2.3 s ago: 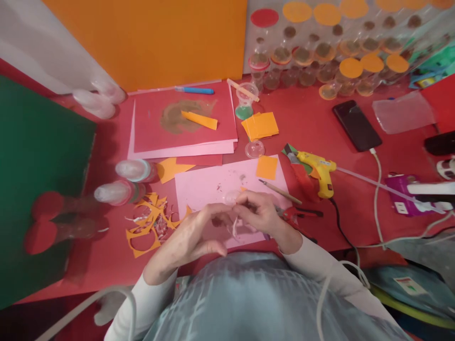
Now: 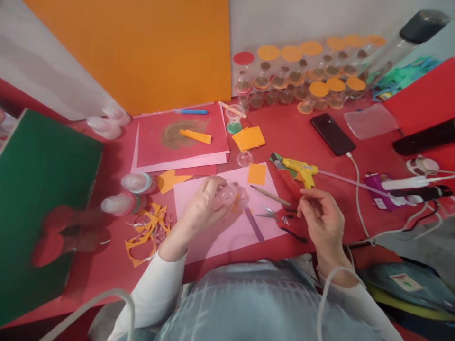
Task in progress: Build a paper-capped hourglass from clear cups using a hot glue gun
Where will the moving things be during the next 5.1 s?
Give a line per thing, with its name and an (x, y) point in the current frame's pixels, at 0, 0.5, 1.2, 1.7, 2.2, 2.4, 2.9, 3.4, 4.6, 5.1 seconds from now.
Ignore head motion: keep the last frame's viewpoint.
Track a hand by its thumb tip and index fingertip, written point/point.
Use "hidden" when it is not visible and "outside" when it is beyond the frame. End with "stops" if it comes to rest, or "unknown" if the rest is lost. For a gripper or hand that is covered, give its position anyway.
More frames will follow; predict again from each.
clear plastic cup hourglass: (232, 196) (235, 193) (237, 196) (239, 197) (231, 193) (234, 195) (242, 197) stops
yellow hot glue gun: (302, 170) (302, 170) (308, 165) (320, 163) (295, 159) (322, 167) (317, 172) (314, 174) (313, 181) (313, 181)
red utility knife: (287, 176) (287, 176) (287, 176) (287, 176) (287, 176) (287, 176) (287, 176) (287, 176) (300, 186) (328, 154)
left hand: (227, 200)/(227, 187) (239, 200)/(233, 184) (241, 203)/(238, 185) (241, 202)/(236, 187) (230, 197)/(228, 183) (232, 199)/(232, 184) (239, 199)/(240, 189) stops
right hand: (301, 199)/(302, 194) (317, 185)/(320, 185) (304, 180)/(310, 179) (308, 182)/(322, 178) (289, 178)/(292, 173) (308, 181)/(312, 182) (312, 183)/(312, 183) (313, 184)/(313, 184) (305, 185)/(297, 192) (326, 158)/(323, 152)

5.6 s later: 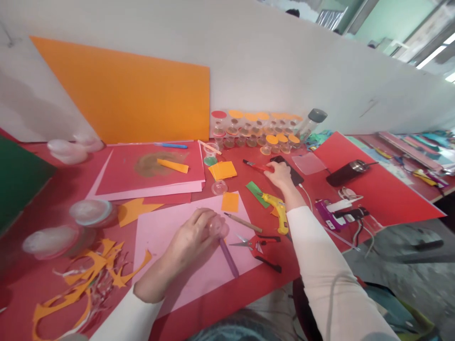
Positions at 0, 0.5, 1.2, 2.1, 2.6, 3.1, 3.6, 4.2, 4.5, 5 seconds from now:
clear plastic cup hourglass: (218, 226) (218, 225) (217, 226) (193, 218) (186, 215) (187, 213) (185, 212) (190, 214) stops
yellow hot glue gun: (278, 207) (278, 207) (282, 206) (265, 193) (237, 202) (234, 210) (226, 213) stops
red utility knife: (260, 168) (251, 168) stops
left hand: (213, 229)/(218, 218) (214, 227)/(218, 217) (215, 228)/(215, 216) (201, 216)/(189, 206) (201, 217)/(189, 207) (198, 210)/(187, 204) (193, 212)/(184, 203) (191, 218)/(190, 208) (190, 219)/(190, 210) (188, 223)/(192, 213)
right hand: (264, 172)/(265, 167) (277, 175)/(278, 168) (280, 215)/(283, 218) (256, 208)/(261, 213) (226, 210)/(231, 218) (226, 216)/(229, 219) (223, 218)/(228, 222) (221, 219)/(229, 223) (219, 221)/(226, 222) (219, 222)/(225, 220)

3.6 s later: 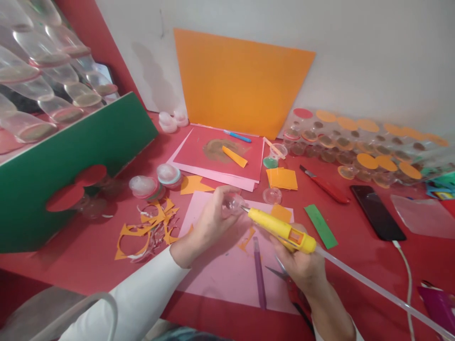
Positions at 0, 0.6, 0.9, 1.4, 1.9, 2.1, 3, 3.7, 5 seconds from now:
clear plastic cup hourglass: (236, 205) (238, 207) (239, 210) stops
left hand: (243, 208)/(237, 195) (238, 212)/(240, 202) (235, 212)/(240, 204) (233, 216)/(241, 209) (232, 217)/(243, 206) (232, 218)/(243, 207) (234, 217)/(242, 209) (234, 214)/(241, 206) (233, 214)/(241, 205)
right hand: (274, 232)/(277, 238) (270, 231)/(276, 238) (268, 232)/(273, 236) (268, 233)/(271, 232) (266, 235)/(268, 231) (265, 234)/(268, 229) (266, 234)/(271, 229) stops

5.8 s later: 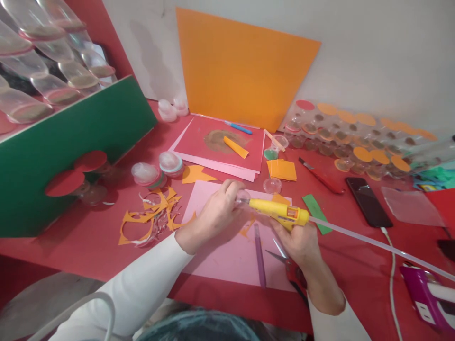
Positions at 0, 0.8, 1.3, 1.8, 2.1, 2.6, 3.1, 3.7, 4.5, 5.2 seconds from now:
clear plastic cup hourglass: (242, 199) (239, 198) (239, 197) (237, 198) (240, 199) (241, 200) (247, 205) (258, 218) (270, 220) (255, 222)
yellow hot glue gun: (281, 212) (277, 210) (276, 210) (270, 216) (271, 220) (276, 220) (281, 236) (301, 247) (316, 256) (298, 251)
left hand: (235, 201)/(242, 194) (238, 199)/(239, 194) (239, 199)/(240, 191) (238, 198)/(241, 188) (245, 203)/(245, 190) (243, 202)/(244, 191) (246, 205)/(253, 195) (253, 219)/(265, 208) (263, 220)/(277, 210) (251, 221)/(262, 209)
right hand: (272, 220)/(275, 219) (269, 214)/(272, 219) (270, 212)/(274, 221) (265, 218)/(270, 222) (265, 222)/(265, 223) (270, 223)/(268, 225) (273, 239)/(268, 231) (293, 253)/(283, 240) (310, 264)/(297, 255) (289, 258)/(281, 242)

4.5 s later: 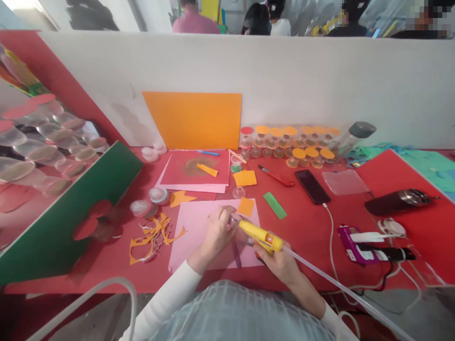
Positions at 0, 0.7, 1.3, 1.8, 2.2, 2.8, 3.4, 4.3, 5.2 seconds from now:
clear plastic cup hourglass: (234, 221) (222, 224) (226, 219) (225, 218) (221, 218) (223, 219) (220, 215) stops
yellow hot glue gun: (262, 237) (251, 236) (251, 233) (247, 232) stops
left hand: (231, 222)/(236, 213) (221, 224)/(224, 215) (223, 218)/(227, 211) (223, 218)/(226, 209) (222, 219)/(223, 209) (223, 220)/(225, 211) (218, 221)/(222, 206) (220, 219)/(224, 201) (216, 216)/(221, 208)
right hand: (255, 242)/(253, 240) (244, 242)/(242, 234) (243, 237)/(243, 236) (239, 237)/(239, 237) (237, 238)/(237, 235) (240, 238)/(241, 235) (241, 236)/(243, 237) (239, 234)/(242, 241) (238, 236)/(236, 231)

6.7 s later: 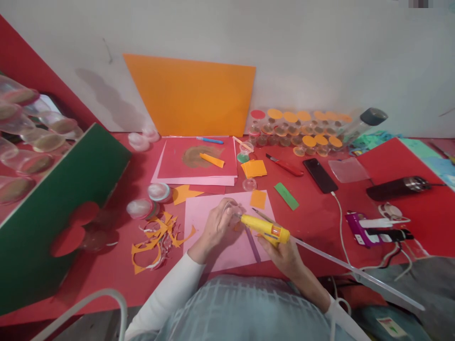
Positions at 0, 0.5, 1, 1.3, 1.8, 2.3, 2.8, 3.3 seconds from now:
left hand: (237, 214)/(239, 209) (229, 206)/(237, 208) (236, 210)/(241, 209) (235, 209)/(241, 201) (232, 207)/(236, 200) (238, 210)/(241, 203) stops
right hand: (259, 235)/(256, 234) (261, 235)/(258, 233) (259, 236)/(256, 233) (259, 234)/(254, 229) (259, 234)/(255, 222) (260, 233)/(256, 227) (256, 232)/(252, 228) (257, 234)/(253, 231)

